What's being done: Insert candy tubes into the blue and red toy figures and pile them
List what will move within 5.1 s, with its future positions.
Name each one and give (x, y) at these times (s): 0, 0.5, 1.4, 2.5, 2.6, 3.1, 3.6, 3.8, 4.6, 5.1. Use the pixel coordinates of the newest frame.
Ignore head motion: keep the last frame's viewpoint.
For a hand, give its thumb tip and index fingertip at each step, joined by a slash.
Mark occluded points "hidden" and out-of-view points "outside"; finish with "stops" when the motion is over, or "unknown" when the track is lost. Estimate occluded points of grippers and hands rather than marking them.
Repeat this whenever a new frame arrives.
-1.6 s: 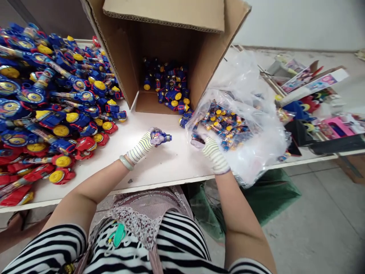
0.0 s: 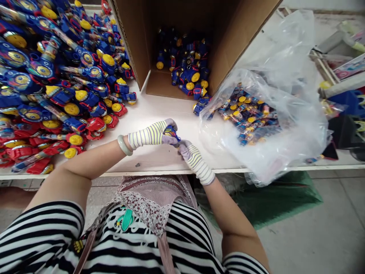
blue toy figure with yellow disc: (171, 134) (168, 134) outside hidden hidden hidden hidden hidden hidden hidden
blue toy figure with yellow disc: hidden hidden hidden (174, 119) (174, 119) (164, 119) (165, 118) (168, 124) hidden hidden
candy tube with yellow cap: hidden hidden hidden (203, 136) (198, 137) (178, 133) (177, 133) (177, 145) hidden hidden
left hand: (179, 142)/(176, 133) (178, 139)/(172, 133) (126, 43)/(121, 36) unknown
right hand: (178, 144)/(176, 150) (174, 148)/(178, 150) (184, 144)/(181, 144) (200, 135)/(202, 129) (195, 136)/(197, 131) (177, 135)/(179, 131) (174, 133)/(173, 139) (178, 132)/(168, 147) (185, 137)/(181, 135) (221, 128)/(222, 125)

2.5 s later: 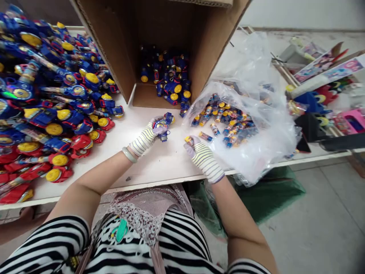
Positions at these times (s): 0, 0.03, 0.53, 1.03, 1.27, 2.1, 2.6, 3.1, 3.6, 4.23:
blue toy figure with yellow disc: (159, 129) (159, 129) (150, 130) (150, 130) (153, 135) hidden hidden hidden hidden hidden
candy tube with yellow cap: (190, 142) (185, 144) (166, 142) (163, 142) (164, 154) hidden hidden hidden hidden hidden
blue toy figure with yellow disc: (167, 119) (167, 119) (164, 121) (164, 121) (164, 121) (164, 121) (165, 122) (151, 133) (151, 133) (152, 137)
candy tube with yellow cap: (206, 137) (206, 137) (206, 137) (206, 137) (206, 137) (206, 137) (207, 134) (168, 145) (161, 148) (160, 151)
right hand: (186, 141)/(188, 135) (182, 143)/(184, 138) (164, 144)/(166, 139) (160, 143)/(160, 148) (164, 142)/(156, 157) (172, 146)/(168, 144) (206, 133)/(207, 130) (165, 147)/(166, 141) (164, 145)/(160, 152) (157, 151)/(161, 155)

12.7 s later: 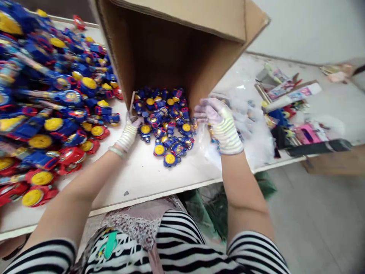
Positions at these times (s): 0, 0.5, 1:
candy tube with yellow cap: hidden (212, 134) (182, 153)
left hand: (140, 118)/(129, 110) (150, 136)/(144, 123) (148, 147)/(150, 132)
right hand: (208, 102)/(204, 100) (210, 137)/(214, 136) (180, 156)/(178, 148)

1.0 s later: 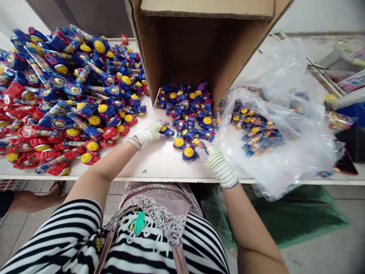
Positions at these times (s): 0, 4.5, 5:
blue toy figure with yellow disc: (165, 131) (143, 117) hidden
candy tube with yellow cap: (199, 145) (159, 123) hidden
left hand: (167, 137)/(170, 125) (138, 102)/(139, 104) (151, 110)/(153, 106)
right hand: (197, 146)/(196, 140) (180, 151)/(180, 141) (195, 161)/(191, 159)

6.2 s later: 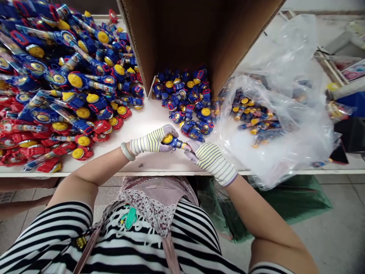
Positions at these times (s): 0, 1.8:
left hand: (171, 147)/(176, 137) (141, 100)/(142, 89)
right hand: (185, 150)/(186, 146) (226, 129)/(223, 124)

